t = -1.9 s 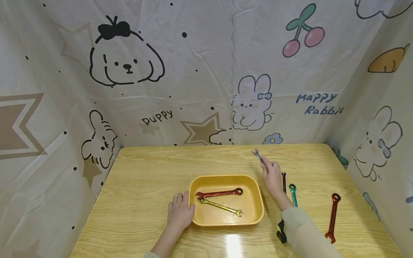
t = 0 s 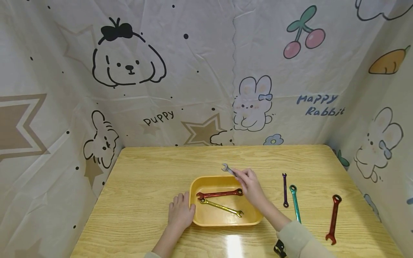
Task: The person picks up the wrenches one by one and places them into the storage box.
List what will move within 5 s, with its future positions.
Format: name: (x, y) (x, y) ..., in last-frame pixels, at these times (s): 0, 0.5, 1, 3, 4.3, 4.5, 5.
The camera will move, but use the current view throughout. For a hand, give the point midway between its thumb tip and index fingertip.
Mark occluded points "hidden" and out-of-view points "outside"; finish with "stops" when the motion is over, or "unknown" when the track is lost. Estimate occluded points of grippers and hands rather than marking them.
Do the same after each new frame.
silver open-end wrench: (238, 177) (232, 184) (229, 186) (224, 196) stops
right hand: (233, 173) (227, 180) (223, 184) (217, 191) stops

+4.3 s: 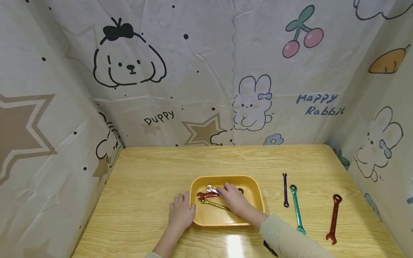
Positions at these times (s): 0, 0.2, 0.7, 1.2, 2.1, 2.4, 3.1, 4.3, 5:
right hand: (218, 190) (218, 190) (217, 189) (220, 184) (236, 167) (245, 164) (264, 166) (278, 175) (280, 177)

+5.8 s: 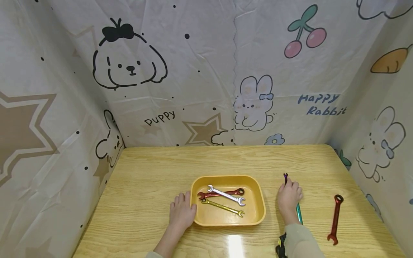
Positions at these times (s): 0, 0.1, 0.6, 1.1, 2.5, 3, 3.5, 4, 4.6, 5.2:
purple wrench: (286, 190) (286, 190) (286, 190) (287, 189) (285, 186) (284, 181) (282, 175) (275, 171) (266, 169) (253, 174)
right hand: (283, 180) (283, 180) (282, 181) (283, 181) (282, 178) (280, 174) (277, 168) (271, 165) (262, 164) (248, 170)

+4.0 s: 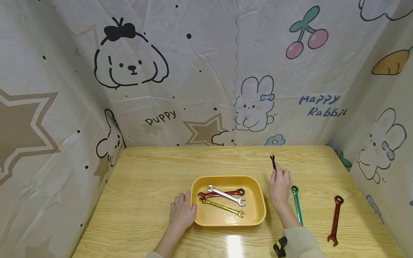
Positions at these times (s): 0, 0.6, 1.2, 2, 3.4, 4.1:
purple wrench: (276, 171) (267, 169) (254, 174) (237, 185) (221, 200) (220, 204)
right hand: (272, 166) (263, 165) (249, 170) (232, 181) (215, 197) (215, 200)

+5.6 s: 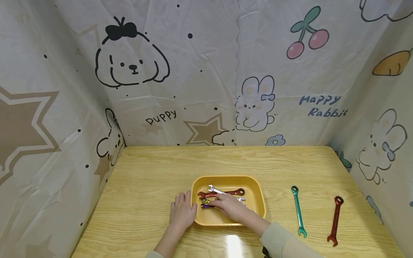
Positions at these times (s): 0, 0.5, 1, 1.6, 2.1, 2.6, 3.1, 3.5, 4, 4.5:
right hand: (211, 204) (210, 205) (210, 207) (209, 207) (210, 208) (212, 204) (220, 192) (232, 180) (246, 176) (256, 177)

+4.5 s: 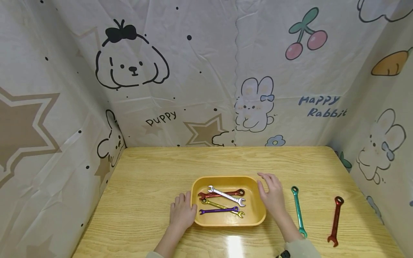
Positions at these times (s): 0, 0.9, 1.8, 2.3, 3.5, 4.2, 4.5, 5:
right hand: (256, 177) (273, 181) (287, 186) (291, 190) (293, 195) stops

